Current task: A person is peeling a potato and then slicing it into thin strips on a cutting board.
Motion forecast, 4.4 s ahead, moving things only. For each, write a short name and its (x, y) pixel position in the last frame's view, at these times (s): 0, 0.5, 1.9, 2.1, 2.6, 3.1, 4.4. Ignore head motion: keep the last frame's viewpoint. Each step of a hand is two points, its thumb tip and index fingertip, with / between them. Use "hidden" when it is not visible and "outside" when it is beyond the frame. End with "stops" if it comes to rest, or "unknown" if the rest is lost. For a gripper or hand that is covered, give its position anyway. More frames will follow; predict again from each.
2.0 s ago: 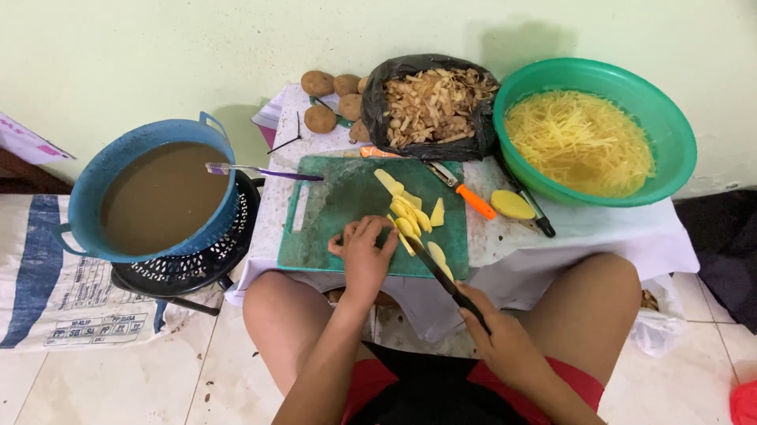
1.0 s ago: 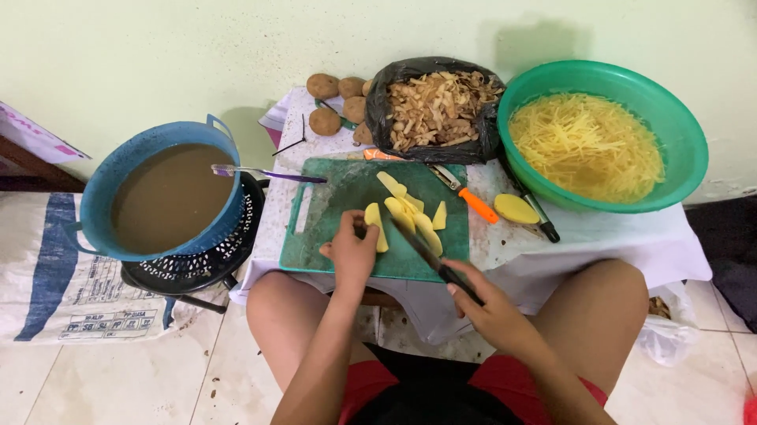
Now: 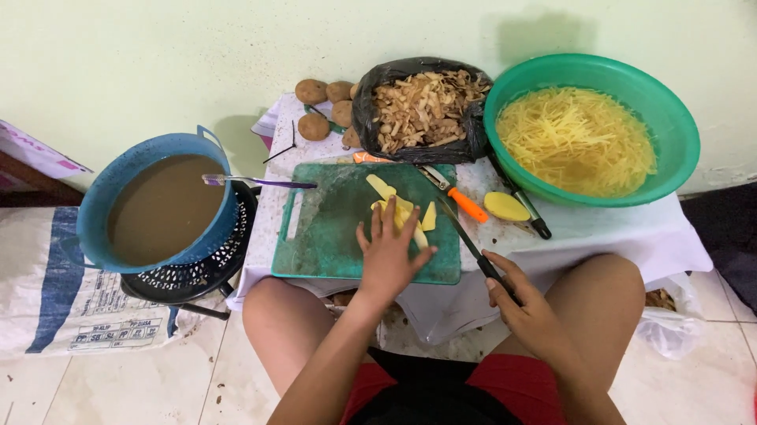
black-handled kitchen knife: (475, 250) (473, 257) (570, 238) (550, 235) (427, 254) (513, 249) (433, 268)
peeled potato half: (506, 207) (506, 207) (529, 210) (476, 194) (383, 206) (453, 194) (356, 219)
bunch of potato slices: (403, 215) (405, 206) (392, 199) stops
left hand: (436, 249)/(416, 208) (414, 222)/(395, 180) (514, 223)/(522, 204) (467, 205)/(473, 192) (375, 211)/(379, 194) (444, 197)/(444, 182) (352, 223)/(346, 198)
right hand: (490, 287)/(484, 255) (490, 294)/(483, 263) (585, 291)/(585, 255) (565, 286)/(565, 250) (449, 293)/(440, 262) (532, 294)/(529, 264) (458, 304)/(450, 277)

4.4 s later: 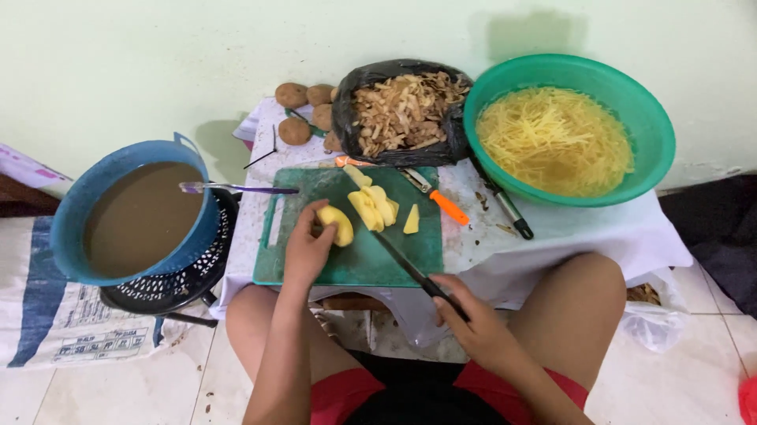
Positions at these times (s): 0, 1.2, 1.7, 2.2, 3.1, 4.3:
black-handled kitchen knife: (414, 272) (398, 254) (407, 256) (407, 259) (388, 266) (408, 292)
peeled potato half: (336, 224) (352, 239) stops
left hand: (333, 228)/(327, 203) (332, 250)/(331, 228) (278, 232)/(276, 229) (252, 255)/(259, 236) (366, 261)/(351, 229) (368, 259)/(346, 233)
right hand: (439, 307)/(431, 280) (416, 286)/(409, 257) (428, 288)/(420, 262) (427, 292)/(422, 264) (404, 301)/(400, 273) (425, 329)/(423, 299)

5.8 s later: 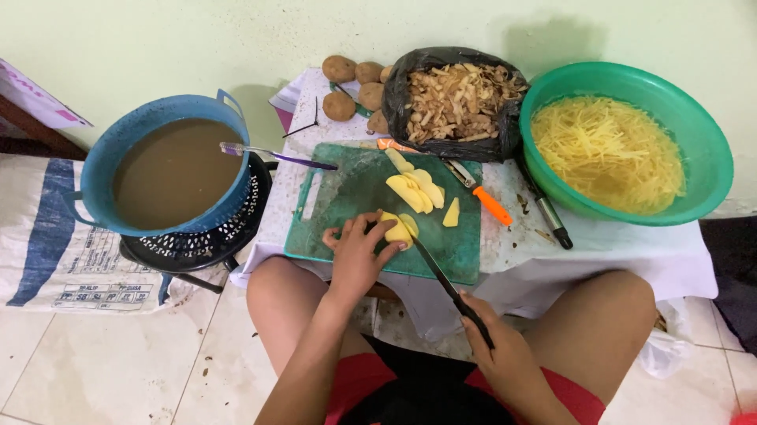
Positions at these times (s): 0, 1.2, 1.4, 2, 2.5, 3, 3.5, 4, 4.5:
black-handled kitchen knife: (450, 289) (423, 250) (417, 242) (445, 279) (430, 251) (431, 253) (435, 258) (425, 253) (450, 279)
right hand: (466, 331)/(466, 300) (438, 290)/(437, 261) (432, 268)/(426, 243) (460, 320)/(459, 287) (449, 290)/(445, 257) (449, 292)/(445, 261) (450, 295)/(447, 266) (441, 279)/(432, 252) (469, 319)/(467, 287)

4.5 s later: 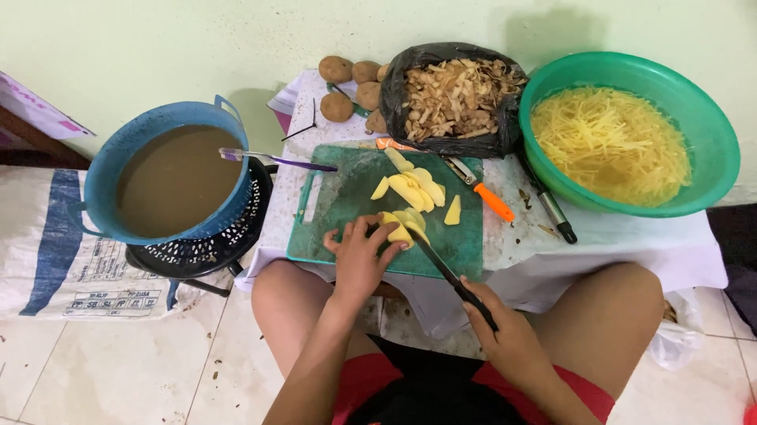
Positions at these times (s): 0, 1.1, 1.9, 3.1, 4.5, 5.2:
black-handled kitchen knife: (450, 276) (434, 256) (418, 247) (445, 265) (422, 249) (447, 284)
right hand: (469, 316)/(467, 284) (450, 293)/(444, 263) (430, 279)/(427, 250) (464, 302)/(459, 273) (433, 282)/(429, 253) (468, 326)/(465, 295)

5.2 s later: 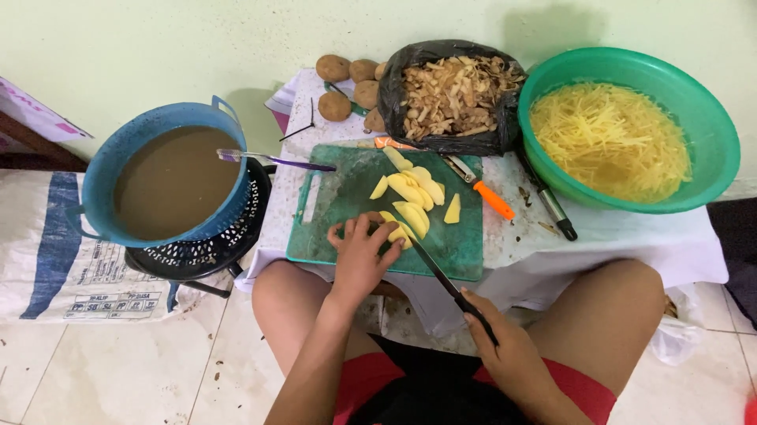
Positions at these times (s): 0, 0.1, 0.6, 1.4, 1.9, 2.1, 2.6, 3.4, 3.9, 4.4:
black-handled kitchen knife: (447, 284) (449, 280) (451, 270) (431, 264) (419, 250) (416, 249) (446, 288) (453, 266) (429, 262) (422, 259)
left hand: (402, 242)/(396, 228) (402, 242)/(397, 228) (412, 238)/(403, 213) (396, 241)/(393, 226) (396, 241)/(393, 227) (398, 237)/(394, 230) (397, 238)/(392, 229) (398, 239)/(397, 206) (396, 238)/(390, 227) (394, 238)/(390, 227)
right hand: (469, 327)/(466, 295) (466, 316)/(461, 287) (469, 304)/(462, 276) (447, 301)/(442, 269) (432, 283)/(428, 253) (429, 271)/(423, 249) (466, 328)/(464, 296) (469, 303)/(464, 271) (445, 300)/(438, 267) (435, 297)/(430, 262)

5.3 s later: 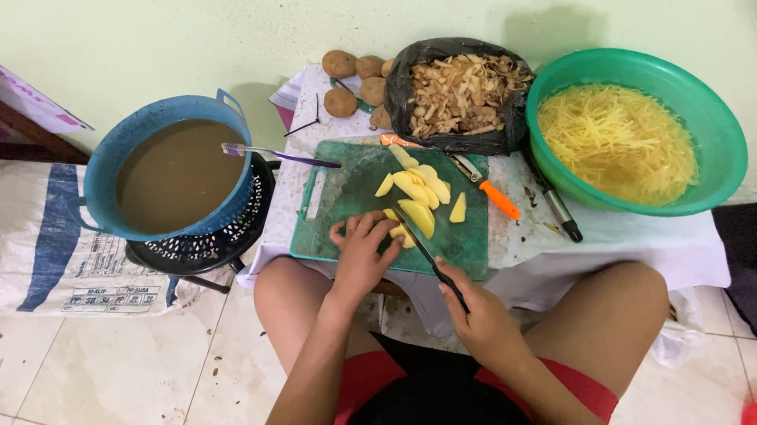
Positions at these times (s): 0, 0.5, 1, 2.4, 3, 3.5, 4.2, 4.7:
black-handled kitchen knife: (431, 260) (422, 254) (446, 265) (418, 248) (444, 255) (471, 247) (457, 248) (474, 248)
left hand: (402, 239)/(399, 226) (403, 244)/(397, 225) (403, 244)/(398, 227) (400, 240)/(398, 228) (399, 239)/(398, 227) (400, 234)/(404, 225) (410, 239)/(405, 213) (403, 198)/(403, 190)
right hand: (442, 295)/(439, 266) (434, 290)/(430, 258) (461, 303)/(458, 275) (429, 285)/(425, 253) (462, 290)/(455, 261) (497, 263)/(485, 247) (480, 288)/(465, 260) (498, 287)/(483, 259)

